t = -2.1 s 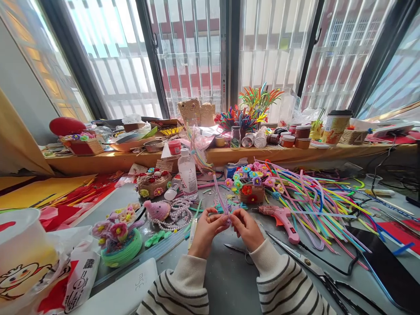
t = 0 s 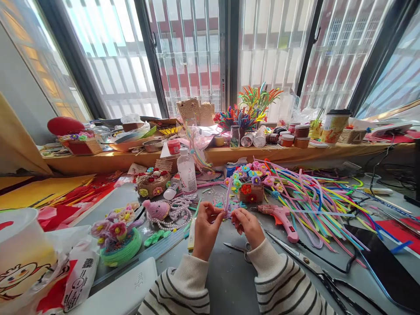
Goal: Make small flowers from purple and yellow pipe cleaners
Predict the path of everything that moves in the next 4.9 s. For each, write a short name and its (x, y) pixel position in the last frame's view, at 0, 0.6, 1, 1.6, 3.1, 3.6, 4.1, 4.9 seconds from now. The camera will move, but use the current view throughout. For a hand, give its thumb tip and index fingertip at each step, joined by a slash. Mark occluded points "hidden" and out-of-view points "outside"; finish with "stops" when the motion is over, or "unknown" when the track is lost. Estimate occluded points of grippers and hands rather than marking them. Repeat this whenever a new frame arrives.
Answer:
purple pipe cleaner: (226, 208) (225, 210) (226, 209) (232, 214) (240, 229) (234, 218) (236, 216) (231, 213)
left hand: (225, 212)/(215, 211) (225, 214)/(213, 213) (225, 213)/(213, 212) (230, 216)/(223, 213) (234, 231)/(232, 228) (230, 221)/(228, 220) (234, 228)/(229, 226) (228, 217)/(225, 219)
right hand: (234, 211)/(232, 217) (230, 216)/(230, 221) (230, 216)/(229, 225) (233, 211)/(235, 218) (234, 215)/(237, 220) (246, 206)/(243, 204) (237, 212)/(237, 214) (234, 214)/(236, 217)

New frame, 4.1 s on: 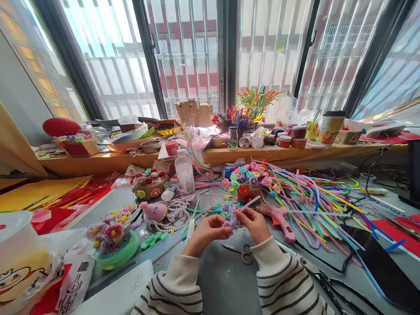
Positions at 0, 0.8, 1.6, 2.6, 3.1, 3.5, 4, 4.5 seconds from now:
purple pipe cleaner: (234, 218) (229, 214) stops
left hand: (231, 230)/(226, 228) (226, 219)/(223, 221) (222, 217)/(222, 218) (222, 217)/(222, 218) (225, 219)/(221, 216) (227, 221)/(226, 218) (228, 220)/(226, 219) (224, 220)/(223, 218)
right hand: (235, 213)/(235, 216) (232, 216)/(233, 219) (228, 218)/(228, 216) (231, 220)/(227, 221) (231, 219)/(228, 218) (229, 217)/(231, 222) (230, 214)/(232, 223) (234, 218)/(230, 217)

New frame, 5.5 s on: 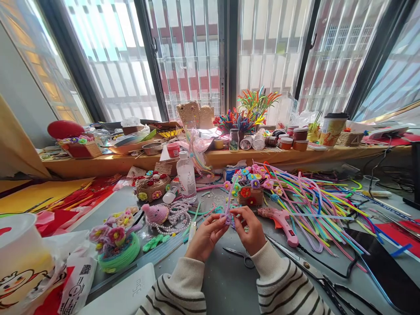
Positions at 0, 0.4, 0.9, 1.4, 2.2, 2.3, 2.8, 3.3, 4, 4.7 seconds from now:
purple pipe cleaner: (228, 214) (229, 215) (229, 215) (228, 216) (228, 216) (229, 216) (229, 214) (238, 218) (229, 214) (230, 214)
left hand: (224, 220)/(222, 217) (226, 221)/(226, 218) (226, 221)/(224, 218) (225, 221)/(223, 219) (225, 222)/(224, 217) (225, 221)/(224, 218) (226, 219)/(216, 212) (230, 227)/(230, 224) (227, 219)/(215, 213) (226, 221)/(216, 213)
right hand: (235, 217)/(230, 214) (233, 216)/(234, 221) (233, 216)/(232, 221) (234, 220)/(229, 219) (234, 220)/(229, 218) (234, 219)/(229, 218) (233, 221)/(231, 223) (232, 222)/(238, 228) (234, 223)/(227, 219) (229, 223)/(227, 223)

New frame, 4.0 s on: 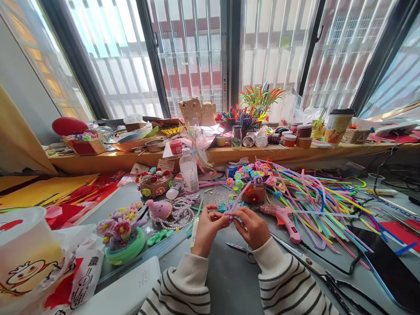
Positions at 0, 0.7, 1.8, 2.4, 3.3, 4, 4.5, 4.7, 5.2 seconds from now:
left hand: (230, 215)/(218, 209) (229, 217)/(219, 210) (228, 215)/(221, 209) (231, 215)/(223, 211) (234, 216)/(234, 228) stops
right hand: (236, 219)/(230, 216) (232, 219)/(230, 219) (232, 216)/(234, 217) (234, 214)/(234, 221) (235, 212)/(236, 220) (233, 213)/(234, 220) (235, 212)/(234, 222) (241, 210)/(238, 221) (237, 214)/(236, 219)

